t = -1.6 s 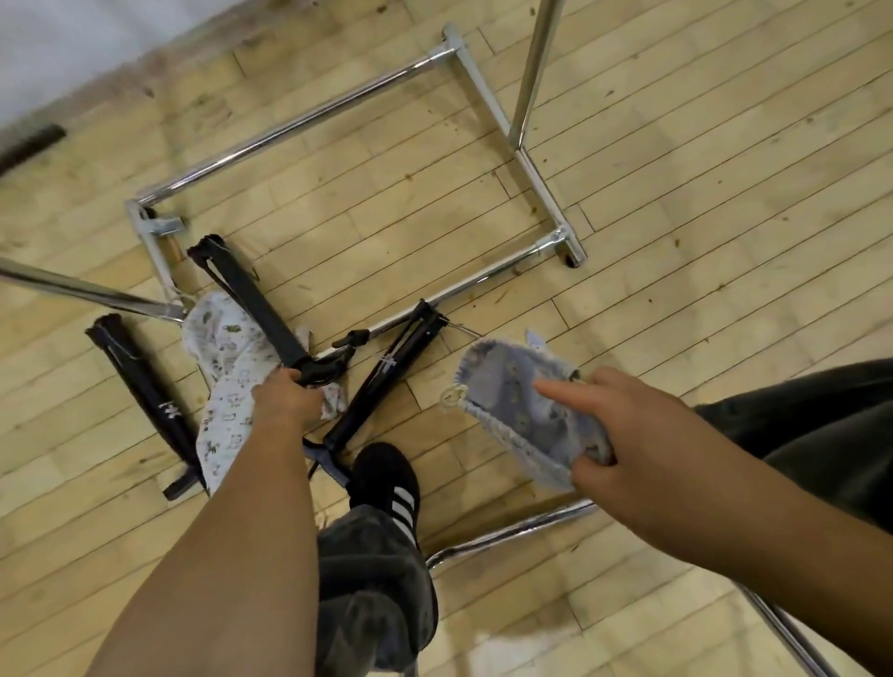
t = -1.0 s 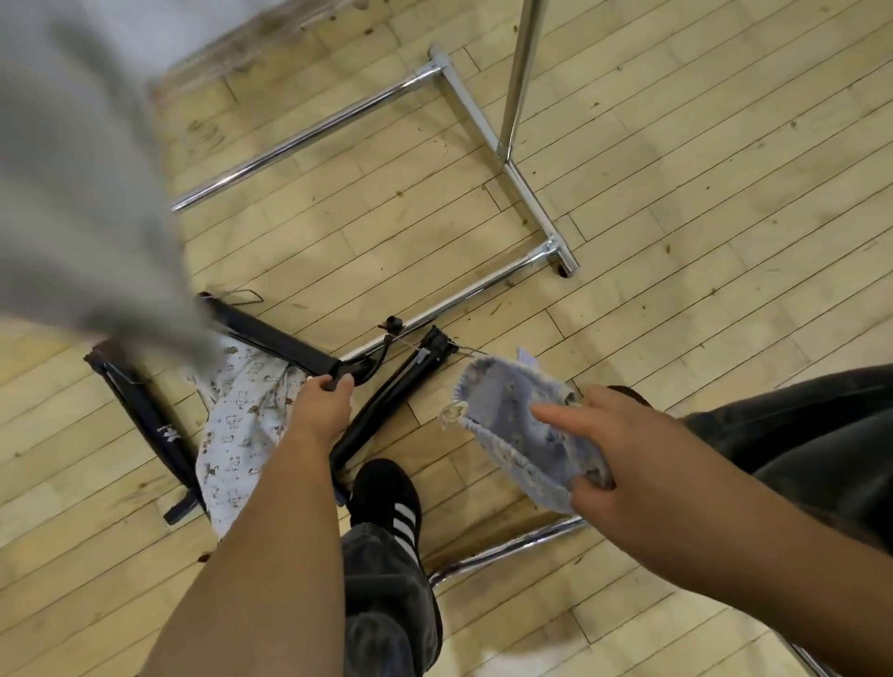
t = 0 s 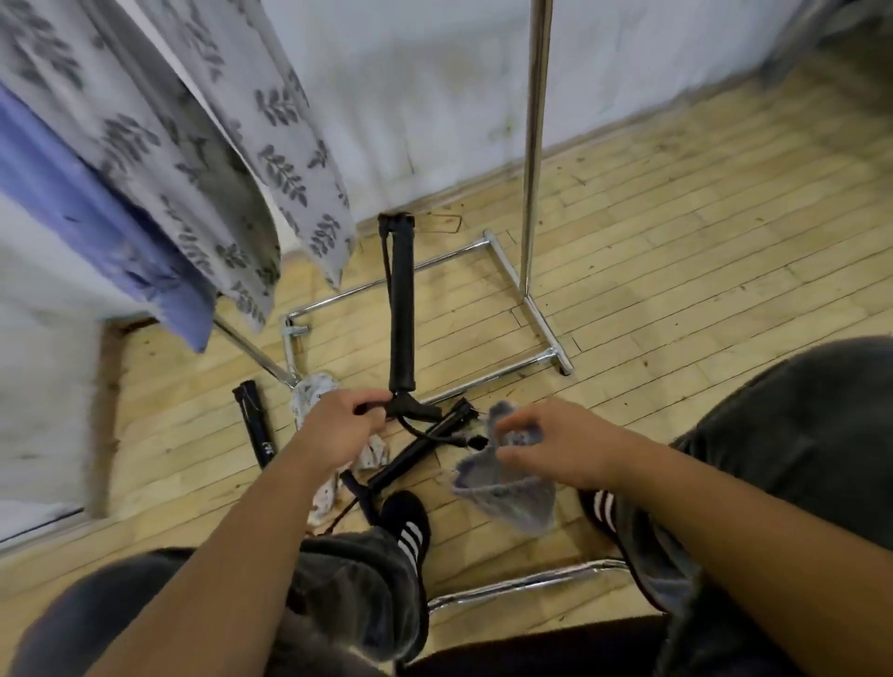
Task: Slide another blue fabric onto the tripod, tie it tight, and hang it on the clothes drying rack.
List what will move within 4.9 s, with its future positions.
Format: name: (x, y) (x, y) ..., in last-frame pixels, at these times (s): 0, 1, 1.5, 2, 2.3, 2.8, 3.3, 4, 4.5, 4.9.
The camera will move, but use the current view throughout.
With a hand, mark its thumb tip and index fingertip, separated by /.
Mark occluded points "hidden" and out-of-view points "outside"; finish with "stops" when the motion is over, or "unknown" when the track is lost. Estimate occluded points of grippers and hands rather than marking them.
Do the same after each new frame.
black hand pump (tripod): (402, 314) (491, 325) (621, 367) (646, 382) (655, 394) (665, 409) (659, 415) (658, 410) (668, 396) (649, 389)
blue floral drawstring bag: (508, 482) (524, 546) (539, 542) (536, 520) (528, 519) (540, 533) (538, 549) (551, 563) (547, 538) (524, 553)
left hand: (377, 410)/(393, 394) (440, 506)/(463, 477) (453, 513)/(484, 498) (463, 537)/(477, 529) (458, 521)/(471, 510) (446, 493)/(459, 482) (422, 476)/(433, 472) (475, 492)/(471, 481) (481, 492)/(495, 467) (481, 513)/(472, 538)
right hand: (494, 447)/(490, 422) (492, 479)/(495, 451) (509, 445)/(509, 454) (526, 415)/(524, 432) (520, 429)/(517, 422) (513, 427)/(514, 447) (503, 441)/(510, 435) (509, 434)/(491, 443) (524, 416)/(498, 424) (502, 437)/(483, 431)

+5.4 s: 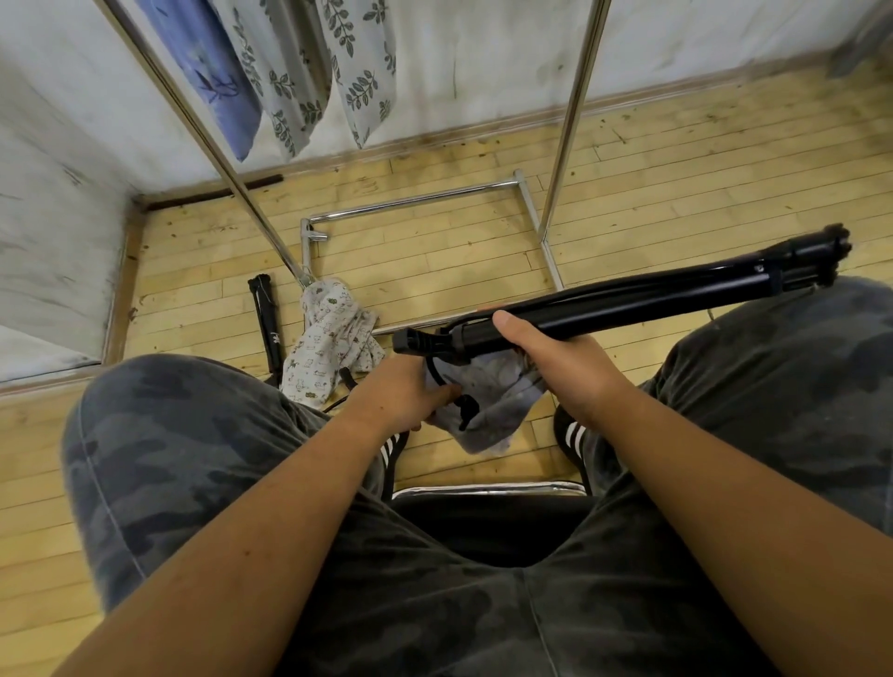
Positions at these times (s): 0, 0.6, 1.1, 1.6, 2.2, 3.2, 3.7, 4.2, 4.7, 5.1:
black hand pump (tripod): (628, 302) (629, 287) (602, 310) (579, 286) (528, 321) (462, 340) (446, 342) (464, 384) (462, 377) (487, 367)
blue floral drawstring bag: (488, 401) (480, 387) (483, 391) (477, 392) (481, 417) (469, 416) (481, 385) (483, 374) (463, 412) (472, 397)
left hand: (460, 382)/(458, 385) (453, 393)/(444, 338) (467, 368)/(431, 301) (425, 356)/(413, 377) (483, 389)/(486, 338) (484, 372)/(467, 374) (466, 368)/(468, 363) (447, 385)/(456, 373) (445, 384)/(449, 362) (435, 365)/(426, 319)
right hand: (498, 317)/(490, 324) (503, 325)/(506, 325) (485, 356)/(492, 332) (494, 337)/(506, 326) (470, 356)/(484, 333) (503, 368)/(478, 328) (527, 318)/(524, 336) (504, 330)/(483, 327) (454, 352)/(443, 352) (478, 342)/(477, 356)

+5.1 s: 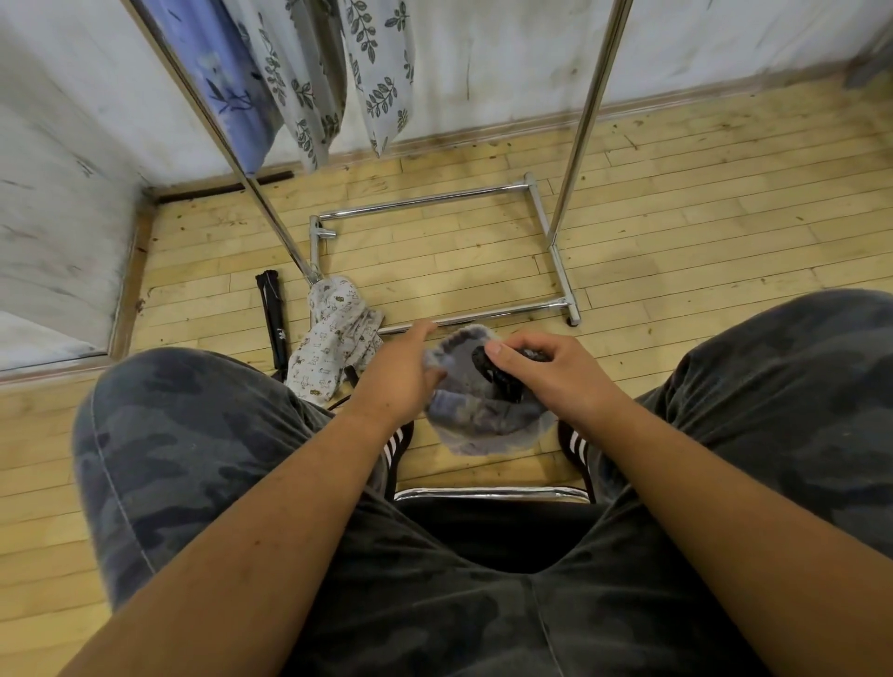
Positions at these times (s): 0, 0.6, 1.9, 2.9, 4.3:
black hand pump (tripod): (498, 371) (513, 364) (506, 367) (488, 388) (485, 378)
blue floral drawstring bag: (481, 401) (484, 387) (497, 376) (487, 413) (474, 407)
left hand: (444, 367)/(436, 321) (445, 377)/(434, 400) (444, 327)/(446, 307) (471, 347)/(500, 329) (484, 329)/(494, 334)
right hand: (489, 345)/(488, 360) (505, 330)/(506, 348) (487, 353)/(499, 360) (475, 362)/(490, 325) (472, 366)/(464, 345)

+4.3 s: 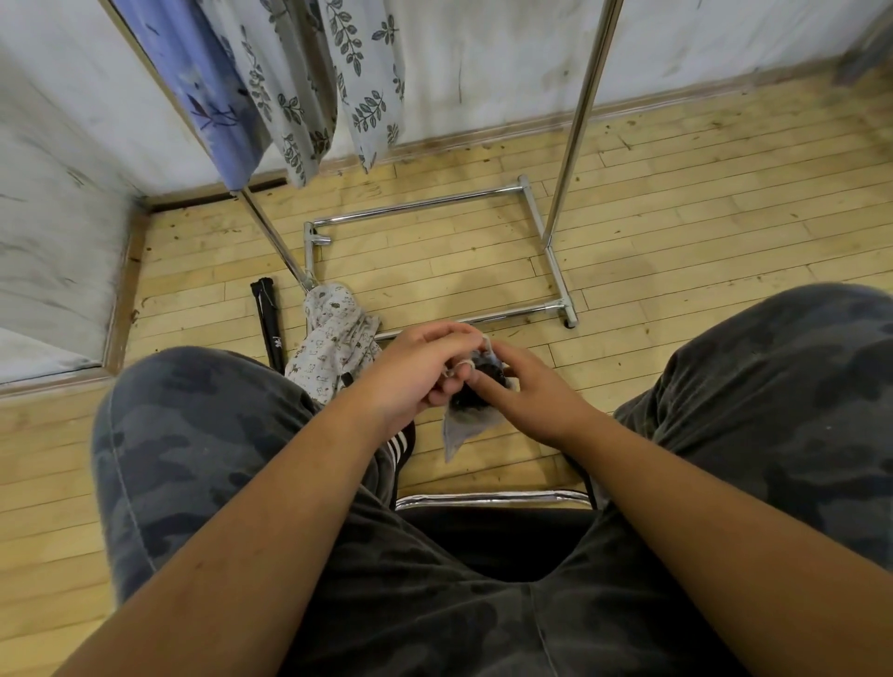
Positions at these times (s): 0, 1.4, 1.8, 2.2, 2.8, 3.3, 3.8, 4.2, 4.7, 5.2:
black hand pump (tripod): (481, 385) (498, 376) (482, 379) (480, 393) (487, 388) (498, 388) (501, 393) (511, 401) (504, 413) (478, 401)
blue floral drawstring bag: (472, 415) (473, 424) (470, 421) (484, 413) (496, 431) (495, 434) (485, 416) (483, 434) (508, 440) (485, 408)
left hand: (480, 336)/(490, 341) (494, 314)/(517, 347) (472, 346)/(498, 342) (466, 357)/(499, 356) (447, 344)/(460, 322) (464, 351)/(483, 328) (465, 345)/(483, 321) (477, 352)/(494, 334) (490, 386)/(510, 347) (486, 376)/(510, 316)
right hand: (468, 373)/(460, 352) (486, 357)/(479, 346) (476, 376)/(476, 345) (488, 358)/(503, 375) (472, 385)/(494, 378) (489, 371)/(515, 371) (481, 372)/(525, 381) (508, 359)/(536, 383) (510, 374)/(492, 388) (485, 376)/(472, 376)

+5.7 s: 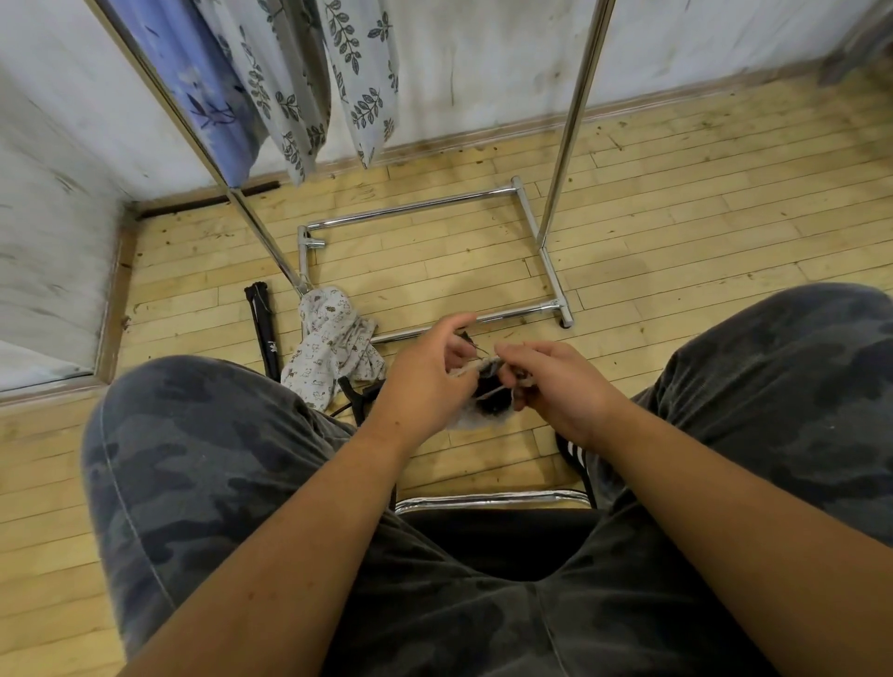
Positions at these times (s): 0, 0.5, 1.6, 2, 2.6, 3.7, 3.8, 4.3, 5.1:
black hand pump (tripod): (491, 394) (488, 399) (490, 386) (485, 386) hidden (483, 336) (478, 315) (483, 51) outside
blue floral drawstring bag: (481, 412) (510, 390) (486, 422) (485, 439) (480, 439) (473, 388) (473, 375) (480, 222) outside
left hand: (478, 368)/(476, 313) (499, 395)/(522, 360) (517, 380)/(518, 374) (504, 374)/(522, 373) (506, 371)/(517, 392) (475, 286)/(484, 285) (471, 249)/(479, 250) outside outside
right hand: (494, 346)/(491, 375) (480, 358)/(483, 397) (497, 332)/(519, 365) (481, 343)/(466, 378) (488, 346)/(492, 386) (500, 279)/(492, 290) (496, 242)/(489, 254) outside outside

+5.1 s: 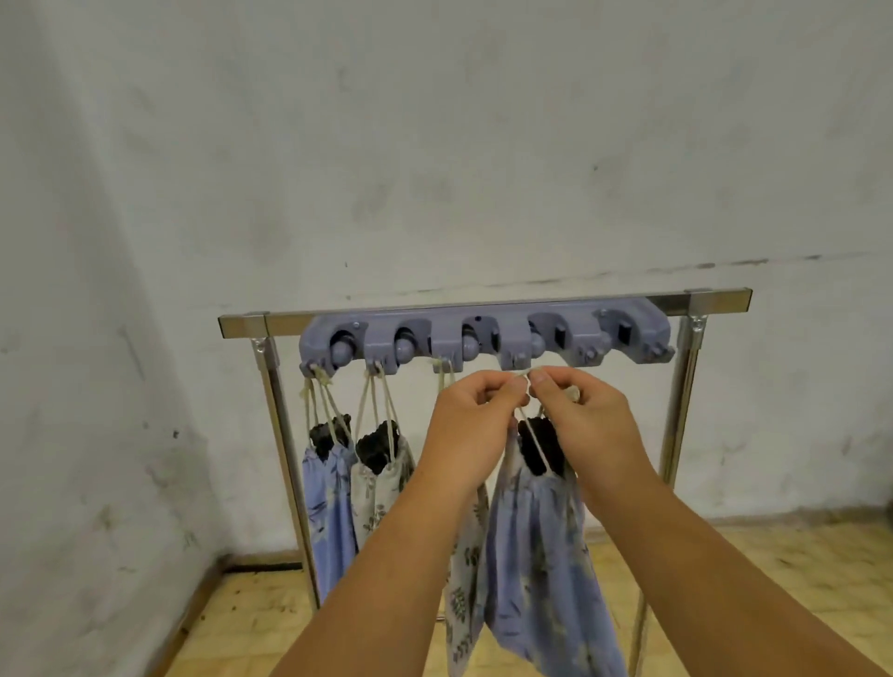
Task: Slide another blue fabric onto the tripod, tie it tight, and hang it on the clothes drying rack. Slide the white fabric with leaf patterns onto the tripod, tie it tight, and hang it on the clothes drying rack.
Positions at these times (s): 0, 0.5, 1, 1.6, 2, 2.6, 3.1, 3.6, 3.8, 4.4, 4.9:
black hand pump (tripod): (540, 468) (529, 447) (535, 450) (535, 450) (535, 450) hidden hidden hidden hidden hidden hidden
blue floral drawstring bag: (547, 565) (533, 542) (535, 499) (535, 499) (535, 499) (535, 499) hidden hidden hidden hidden hidden
left hand: (519, 374)/(531, 382) (511, 362)/(522, 366) (513, 418)/(515, 416) (510, 576)/(511, 576) (466, 643)/(469, 645) outside outside outside outside outside outside
right hand: (538, 368)/(526, 372) (528, 367)/(517, 373) (546, 403)/(554, 408) (537, 582)/(542, 589) (509, 665)/outside outside outside outside outside outside outside

